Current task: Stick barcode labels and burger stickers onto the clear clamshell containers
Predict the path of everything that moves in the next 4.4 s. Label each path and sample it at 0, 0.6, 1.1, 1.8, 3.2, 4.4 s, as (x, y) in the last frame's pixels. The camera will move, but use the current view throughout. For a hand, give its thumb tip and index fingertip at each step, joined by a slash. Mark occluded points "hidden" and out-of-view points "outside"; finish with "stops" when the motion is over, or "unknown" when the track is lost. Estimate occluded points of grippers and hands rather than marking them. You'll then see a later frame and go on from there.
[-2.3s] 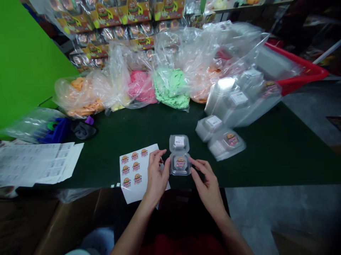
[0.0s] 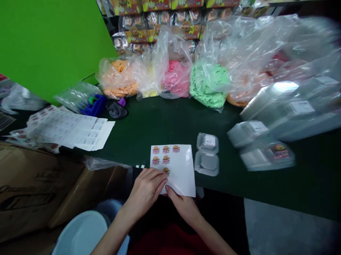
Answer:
white sheet of burger stickers: (173, 169) (170, 165) (170, 164) (167, 146) stops
burger sticker: (166, 171) (166, 171) (164, 164) (162, 161) (213, 159) (212, 160)
left hand: (166, 180)/(170, 178) (155, 162)/(157, 162) (159, 167)/(162, 170) (157, 170)/(161, 166) (212, 154)/(209, 140) (204, 161)/(202, 150)
right hand: (166, 186)/(163, 179) (164, 179)/(158, 185) (163, 178)/(158, 185) (166, 179)/(161, 181) (238, 173)/(231, 169) (216, 164)/(216, 152)

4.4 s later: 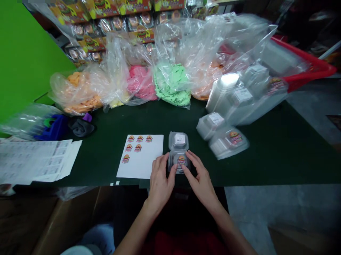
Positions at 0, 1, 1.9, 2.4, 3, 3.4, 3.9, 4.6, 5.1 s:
white sheet of burger stickers: (141, 156) (141, 156) (142, 189) (142, 178) (139, 181) (141, 171) (139, 170) stops
clear clamshell container: (179, 151) (224, 129) stops
burger sticker: (181, 161) (233, 137) stops
burger sticker: (149, 139) (149, 139) (149, 139) (149, 139) (146, 159) (129, 154) (150, 164) (158, 160) (179, 163)
left hand: (174, 165)/(172, 154) (194, 175)/(193, 159) (134, 196)/(138, 189) (139, 170)/(142, 166) (138, 165)/(141, 166) (119, 154)/(122, 157) (143, 175)/(145, 171) (148, 161)/(150, 164) (178, 159)/(178, 148)
right hand: (185, 165)/(184, 152) (217, 137)/(223, 128) (154, 195)/(153, 191) (141, 169)/(142, 170) (143, 173)/(141, 172) (144, 160)/(149, 145) (141, 170)/(141, 168) (183, 166)/(181, 154) (198, 166)/(195, 163)

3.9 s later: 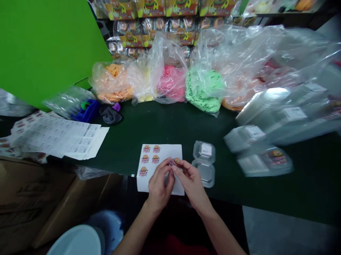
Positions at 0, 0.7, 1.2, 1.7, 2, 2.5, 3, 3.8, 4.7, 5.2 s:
white sheet of burger stickers: (160, 168) (160, 168) (160, 168) (160, 168) (160, 168) (160, 168) (160, 168) (163, 169) (168, 193) (171, 187)
clear clamshell container: (204, 163) (204, 163) (204, 163) (204, 163) (205, 159) (208, 162) (275, 155) (267, 145) stops
burger sticker: (175, 162) (194, 163) (210, 169) (209, 171) (208, 171) (213, 172) (287, 175) (279, 155) stops
burger sticker: (156, 159) (156, 159) (156, 159) (156, 159) (156, 159) (156, 159) (156, 159) (156, 159) (156, 159) (166, 179)
left hand: (170, 172)/(174, 169) (187, 160)/(187, 163) (210, 164)/(209, 153) (207, 164)/(208, 154) (206, 165)/(208, 154) (203, 176)/(201, 164) (235, 202)/(234, 176) (157, 167)/(154, 153) (159, 193)/(160, 187) (162, 187)/(165, 190)
right hand: (172, 166)/(171, 165) (218, 173)/(213, 160) (231, 177)/(225, 172) (223, 178)/(216, 172) (216, 179)/(208, 171) (217, 178)/(217, 163) (258, 180)/(281, 156) (233, 198)/(226, 190) (169, 199)/(167, 187) (172, 199)/(170, 185)

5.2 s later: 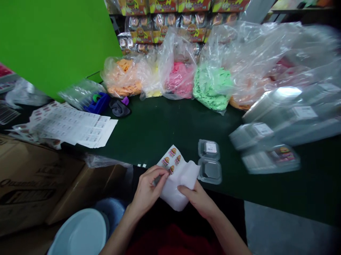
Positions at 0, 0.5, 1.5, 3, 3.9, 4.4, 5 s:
white sheet of burger stickers: (175, 178) (176, 175) (165, 142) stops
clear clamshell container: (209, 161) (209, 161) (209, 161) (209, 161) (210, 157) (214, 156) (231, 148)
burger sticker: (170, 170) (166, 163) (183, 160) (216, 168) (215, 166) (221, 165) (241, 161)
left hand: (167, 175)/(170, 178) (161, 166)/(163, 171) (182, 170)/(186, 168) (216, 162)/(212, 147) (204, 158)/(202, 150) (208, 174)/(207, 155) (230, 167)/(241, 170)
right hand: (176, 187)/(174, 176) (179, 185)/(177, 173) (187, 162)/(183, 160) (245, 177)/(239, 174) (228, 174)/(222, 165) (219, 173)/(225, 160) (248, 180)/(252, 169)

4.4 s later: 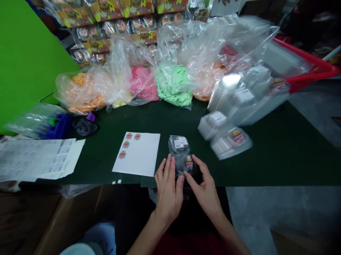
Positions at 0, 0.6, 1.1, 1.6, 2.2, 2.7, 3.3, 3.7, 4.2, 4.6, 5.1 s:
white sheet of burger stickers: (137, 154) (137, 154) (137, 154) (137, 154) (138, 177) (136, 191) (139, 202) (138, 195) (138, 195) (141, 195) (143, 194)
clear clamshell container: (184, 155) (191, 145) (249, 128) (229, 128) stops
burger sticker: (189, 163) (199, 157) (266, 143) (238, 136) stops
burger sticker: (137, 137) (137, 137) (137, 137) (137, 137) (137, 137) (137, 137) (137, 137) (150, 168) (151, 167) stops
left hand: (178, 176)/(174, 157) (188, 166)/(201, 166) (248, 186)/(252, 157) (190, 174)/(196, 169) (141, 181)/(141, 166) (137, 187)/(137, 177) (142, 179)/(143, 173) (139, 175)/(144, 174) (142, 178)/(146, 174) (144, 176)/(146, 172) (142, 176)/(146, 176)
right hand: (187, 172)/(193, 157) (204, 175)/(208, 162) (239, 144)/(258, 126) (220, 137)/(236, 121) (162, 186)/(164, 175) (143, 182)/(144, 181) (140, 181)/(144, 181) (143, 182)/(145, 183) (143, 181)/(143, 180) (143, 179)/(145, 180) (146, 181)/(151, 186)

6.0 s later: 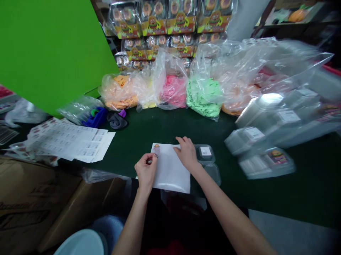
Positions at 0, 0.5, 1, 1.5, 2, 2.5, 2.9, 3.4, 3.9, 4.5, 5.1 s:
clear clamshell container: (207, 164) (207, 164) (207, 164) (210, 168) (212, 167) (212, 167) (211, 167) (210, 168) (283, 159) (270, 145) (265, 148)
burger sticker: (157, 151) (179, 162) (186, 171) (198, 164) (214, 177) (216, 178) (214, 180) (215, 178) (296, 185) (281, 154) (278, 158)
left hand: (154, 155)/(155, 156) (178, 173)/(181, 170) (179, 167)/(181, 168) (192, 163)/(192, 163) (210, 172)/(200, 152) (210, 171)/(206, 154) (210, 171)/(210, 158) (203, 178)/(203, 169) (197, 178)/(200, 169) (172, 172)/(174, 164) (150, 191)/(158, 180)
right hand: (176, 147)/(173, 139) (176, 164)/(175, 165) (191, 174)/(187, 162) (211, 186)/(216, 169) (242, 186)/(235, 181) (230, 185)/(223, 178) (221, 188)/(212, 178) (203, 183)/(217, 164) (262, 183)/(285, 159) (270, 164)/(279, 141) (157, 192)/(154, 188)

